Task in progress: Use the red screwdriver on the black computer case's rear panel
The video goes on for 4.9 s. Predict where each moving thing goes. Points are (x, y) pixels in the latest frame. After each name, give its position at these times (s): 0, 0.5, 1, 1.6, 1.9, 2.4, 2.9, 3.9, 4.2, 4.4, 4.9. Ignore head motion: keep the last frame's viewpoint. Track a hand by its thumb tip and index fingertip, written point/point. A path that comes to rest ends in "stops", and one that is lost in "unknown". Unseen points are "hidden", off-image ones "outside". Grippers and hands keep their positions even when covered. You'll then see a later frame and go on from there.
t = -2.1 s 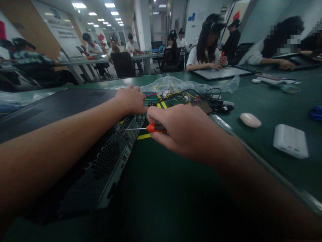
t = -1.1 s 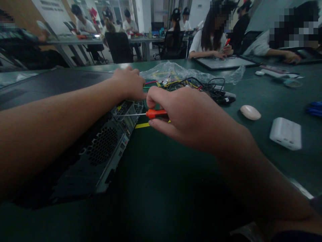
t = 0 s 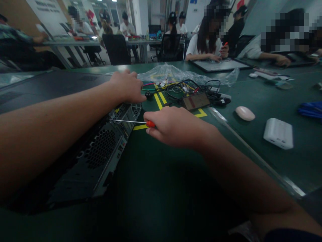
red-handled screwdriver: (149, 124) (150, 122) (151, 123) (150, 123) (150, 123) (150, 125) (149, 116) (148, 122) (150, 121) (149, 119) (148, 119)
right hand: (150, 128)/(149, 126) (148, 127)/(151, 123) (151, 129)/(147, 120) (156, 130)/(153, 122) (151, 128)/(150, 125) (155, 130)/(155, 128) (157, 123)/(154, 120) (156, 123)/(154, 121) (153, 124)/(157, 125) (151, 121)/(158, 129) (154, 121)/(152, 118)

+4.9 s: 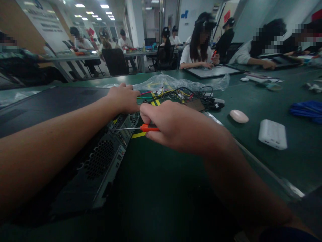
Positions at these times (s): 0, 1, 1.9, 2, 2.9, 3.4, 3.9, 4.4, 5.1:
right hand: (150, 130)/(147, 127) (149, 130)/(145, 124) (144, 126)/(151, 130) (143, 125)/(152, 131) (149, 127)/(144, 122) (148, 127)/(145, 123) (145, 130)/(147, 125) (141, 126)/(147, 129) (148, 128)/(143, 124)

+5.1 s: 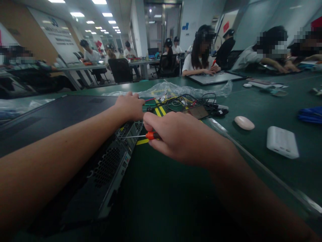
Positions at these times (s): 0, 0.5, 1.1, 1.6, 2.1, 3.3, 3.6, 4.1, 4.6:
right hand: (154, 136)/(149, 132) (153, 136)/(149, 132) (153, 136)/(150, 133) (154, 135)/(150, 130) (147, 134)/(156, 141) (154, 135)/(150, 130) stops

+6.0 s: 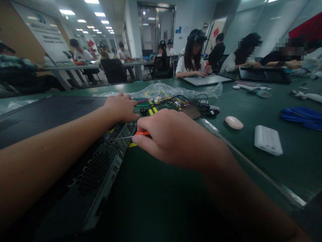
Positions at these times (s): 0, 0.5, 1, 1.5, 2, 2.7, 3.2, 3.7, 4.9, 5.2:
right hand: (135, 135)/(144, 139) (145, 135)/(139, 133) (145, 134)/(142, 135) (145, 135)/(142, 135) (145, 136)/(140, 132) (143, 138)/(142, 134) (143, 138)/(143, 135) (143, 139)/(142, 135) (139, 138)/(142, 135) (144, 144)/(143, 138)

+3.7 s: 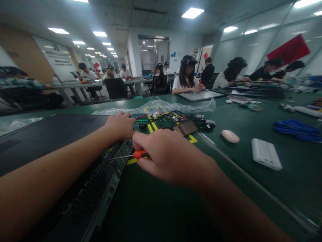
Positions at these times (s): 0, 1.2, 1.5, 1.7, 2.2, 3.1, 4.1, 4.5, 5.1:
red-handled screwdriver: (137, 155) (138, 154) (138, 157) (136, 155) (135, 155) (135, 155) (137, 158) (143, 158) (141, 160)
left hand: (136, 128)/(134, 123) (139, 129)/(136, 123) (139, 130)/(136, 124) (140, 130)/(136, 124) (139, 129)/(136, 122) (137, 130)/(135, 121) (139, 131)/(136, 121) (141, 129)/(138, 116) (141, 131)/(139, 118)
right hand: (140, 157)/(139, 153) (137, 157)/(139, 153) (141, 163)/(140, 157) (142, 159)/(139, 155) (140, 156)/(137, 154) (140, 152)/(133, 152) (133, 162)/(139, 159) (145, 163)/(137, 150) (145, 168)/(139, 159)

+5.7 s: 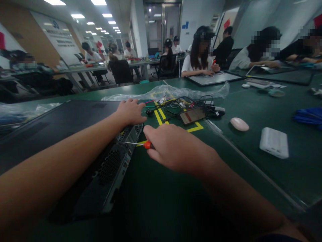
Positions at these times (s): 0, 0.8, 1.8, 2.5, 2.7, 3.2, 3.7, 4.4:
right hand: (151, 145)/(151, 144) (151, 143)/(153, 146) (152, 141)/(150, 139) (150, 138)/(145, 140) (151, 138)/(146, 140) (151, 143)/(151, 145) (145, 145)/(154, 148) (151, 142)/(151, 140)

